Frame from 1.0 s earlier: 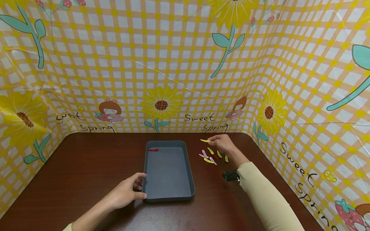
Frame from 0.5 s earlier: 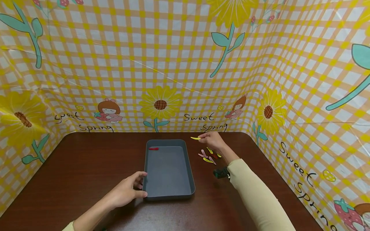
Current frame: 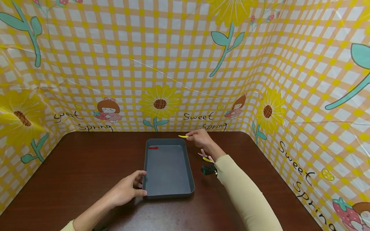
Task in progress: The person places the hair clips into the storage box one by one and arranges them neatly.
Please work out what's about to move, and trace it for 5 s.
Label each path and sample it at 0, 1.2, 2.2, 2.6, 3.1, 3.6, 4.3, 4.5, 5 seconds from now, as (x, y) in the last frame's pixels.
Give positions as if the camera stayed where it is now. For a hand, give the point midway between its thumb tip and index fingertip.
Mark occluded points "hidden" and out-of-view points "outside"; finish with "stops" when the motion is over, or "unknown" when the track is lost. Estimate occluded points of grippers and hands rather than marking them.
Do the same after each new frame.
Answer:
yellow hair clip: (183, 137) (161, 141) (153, 148) stops
right hand: (196, 137) (174, 141) (166, 147) stops

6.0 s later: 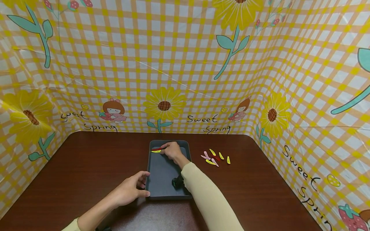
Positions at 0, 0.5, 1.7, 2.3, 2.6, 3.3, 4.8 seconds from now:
right hand: (171, 150) (171, 149) (185, 144) (197, 145) (201, 146) (214, 149) (237, 158)

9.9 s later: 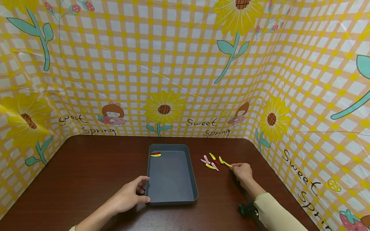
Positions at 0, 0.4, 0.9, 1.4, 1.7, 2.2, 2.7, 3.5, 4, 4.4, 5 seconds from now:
yellow hair clip: (228, 164) (227, 163) (222, 158) (216, 153) (210, 151) (201, 150) (192, 148) (179, 147) (171, 149) (164, 151) (158, 155)
right hand: (239, 166) (239, 164) (234, 159) (228, 154) (223, 152) (214, 150) (205, 148) (192, 147) (184, 149) (178, 150) (172, 154)

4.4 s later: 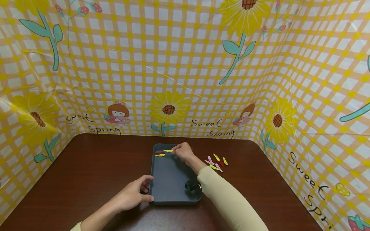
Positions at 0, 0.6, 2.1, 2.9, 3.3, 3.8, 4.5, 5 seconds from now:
yellow hair clip: (168, 151) (162, 154) (160, 158) stops
right hand: (182, 150) (176, 154) (174, 157) (174, 156) (177, 154) (182, 150) (196, 148) (206, 148)

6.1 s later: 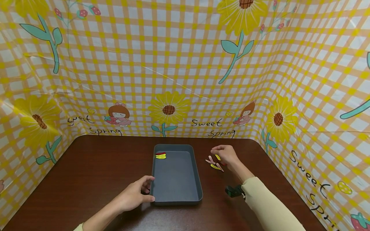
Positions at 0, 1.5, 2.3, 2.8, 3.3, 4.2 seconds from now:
right hand: (221, 150) (235, 157) (236, 161) stops

